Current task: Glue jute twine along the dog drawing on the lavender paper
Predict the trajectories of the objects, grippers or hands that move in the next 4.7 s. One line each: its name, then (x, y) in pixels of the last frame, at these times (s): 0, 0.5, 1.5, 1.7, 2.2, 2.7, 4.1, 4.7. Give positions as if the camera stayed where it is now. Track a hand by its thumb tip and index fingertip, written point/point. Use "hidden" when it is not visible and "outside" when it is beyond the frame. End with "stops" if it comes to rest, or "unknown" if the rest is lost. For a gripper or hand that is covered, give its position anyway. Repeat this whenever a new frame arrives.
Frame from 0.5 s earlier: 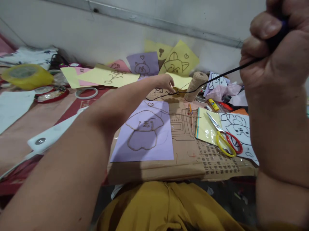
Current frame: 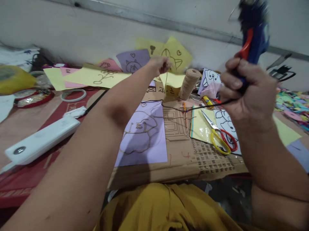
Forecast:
blue hot glue gun: (253, 35) (213, 82) (227, 87) (225, 88) (218, 89) (196, 98) (152, 112) (151, 113)
jute twine strand: (167, 76) (172, 87) (181, 110) (180, 105) (156, 72) (128, 82) (105, 97) (104, 97)
right hand: (234, 65)/(242, 61) (204, 96)/(212, 94) (214, 98)/(221, 96) (214, 98)/(220, 96) (208, 98)/(214, 97) (190, 109)/(196, 103) (151, 120)/(156, 120) (150, 121)/(156, 122)

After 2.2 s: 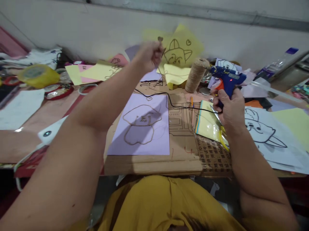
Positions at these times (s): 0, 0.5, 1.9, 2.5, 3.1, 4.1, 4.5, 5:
blue hot glue gun: (229, 80) (201, 91) (149, 105) stops
jute twine strand: (161, 64) (133, 75) (112, 90) stops
left hand: (161, 45)/(160, 48) (132, 79)/(131, 80) (139, 102)/(141, 101) stops
right hand: (217, 90)/(224, 89) (195, 102)/(203, 96) (153, 113)/(159, 113) (153, 114)/(159, 115) (154, 115)/(157, 113) (155, 114)/(158, 111) stops

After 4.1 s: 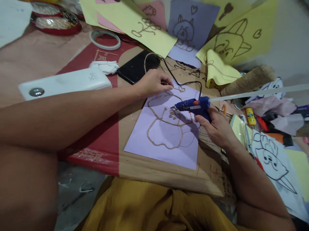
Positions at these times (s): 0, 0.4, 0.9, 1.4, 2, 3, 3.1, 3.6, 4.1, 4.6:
blue hot glue gun: (197, 106) (196, 105) (196, 105) (197, 106) (199, 105) (201, 107) (204, 105) (228, 105) (226, 107) (226, 111)
left hand: (170, 89)/(172, 89) (171, 89)/(172, 89) (171, 89)/(172, 89) (171, 88)/(172, 89) (171, 88)/(172, 89) (171, 89)/(172, 89) (171, 89)/(172, 89) (173, 89)/(174, 88) (172, 101)/(171, 101) (167, 99)/(168, 100)
right hand: (196, 116)/(194, 111) (195, 115)/(193, 108) (195, 116)/(193, 109) (196, 117)/(194, 110) (197, 117)/(196, 115) (198, 119)/(197, 111) (200, 118)/(199, 110) (232, 106)/(229, 112) (226, 111)/(233, 113) (182, 104)/(178, 104)

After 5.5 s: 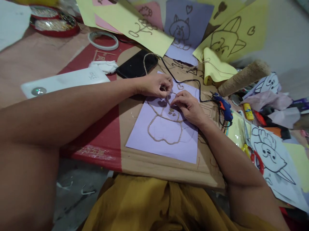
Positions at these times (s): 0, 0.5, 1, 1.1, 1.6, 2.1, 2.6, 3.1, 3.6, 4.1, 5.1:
right hand: (177, 102)/(170, 107) (177, 103)/(170, 107) (178, 103)/(169, 107) (178, 104)/(169, 108) (177, 104)/(168, 108) (178, 104)/(168, 106) (178, 103)/(169, 106) (179, 105)/(169, 108) (179, 106)/(170, 109) (179, 106)/(170, 108) (183, 111)/(172, 108)

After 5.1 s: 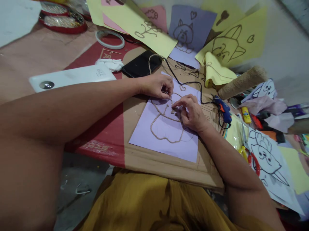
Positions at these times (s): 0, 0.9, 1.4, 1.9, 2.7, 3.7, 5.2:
blue hot glue gun: (223, 108) (223, 108) (243, 103) (267, 98) (193, 97) (192, 96) (189, 94)
right hand: (185, 112)/(175, 107) (218, 103)/(213, 102) unknown

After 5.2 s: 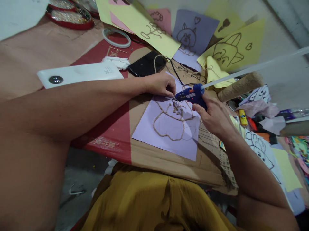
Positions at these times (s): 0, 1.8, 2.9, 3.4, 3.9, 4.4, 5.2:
blue hot glue gun: (193, 95) (222, 106) (224, 111) stops
left hand: (172, 97)/(173, 97) (167, 95)/(169, 98) (168, 97)/(170, 99) (168, 97)/(170, 99) (168, 99)/(168, 100) (168, 99)/(168, 100) (165, 96)/(166, 96)
right hand: (193, 105)/(194, 102) (224, 108)/(224, 114) (180, 104)/(173, 103) (180, 104)/(171, 101) (185, 107)/(175, 102) (184, 108)/(174, 104) (177, 106)/(171, 99)

